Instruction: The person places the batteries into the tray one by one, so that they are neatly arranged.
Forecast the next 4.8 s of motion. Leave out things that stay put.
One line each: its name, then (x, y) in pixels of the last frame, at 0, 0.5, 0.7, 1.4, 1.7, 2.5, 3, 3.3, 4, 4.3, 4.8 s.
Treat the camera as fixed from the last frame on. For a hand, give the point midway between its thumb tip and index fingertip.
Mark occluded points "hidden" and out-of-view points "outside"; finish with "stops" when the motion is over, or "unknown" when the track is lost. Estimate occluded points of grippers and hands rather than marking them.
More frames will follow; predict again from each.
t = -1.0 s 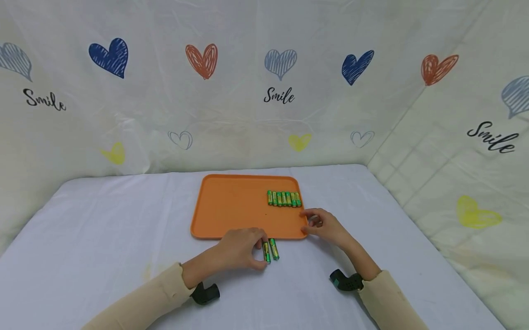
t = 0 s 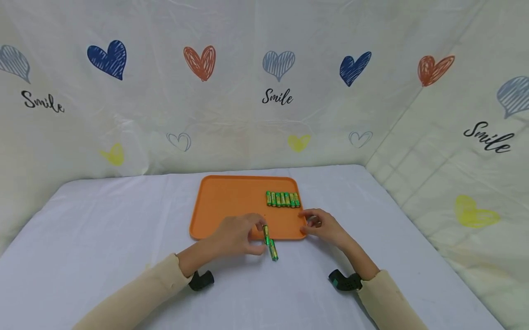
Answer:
green and yellow battery: (266, 235) (264, 214) (265, 209) (264, 194) stops
left hand: (272, 239) (270, 218) (270, 212) (270, 198) (271, 198) (271, 200) (270, 198) (269, 200) (275, 210) (276, 219) (277, 238)

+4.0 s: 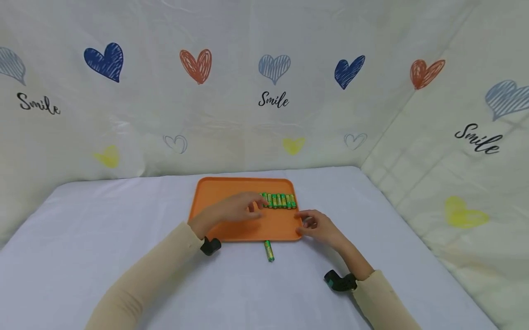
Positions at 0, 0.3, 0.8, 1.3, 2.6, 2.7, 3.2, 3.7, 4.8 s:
green and yellow battery: (269, 251) (269, 251) (269, 251) (269, 251) (272, 255) (271, 255) (271, 254) (270, 246) (256, 202)
left hand: (271, 212) (272, 221) (273, 239) (271, 253) (279, 258) (280, 259) (279, 258) (278, 250) (263, 205)

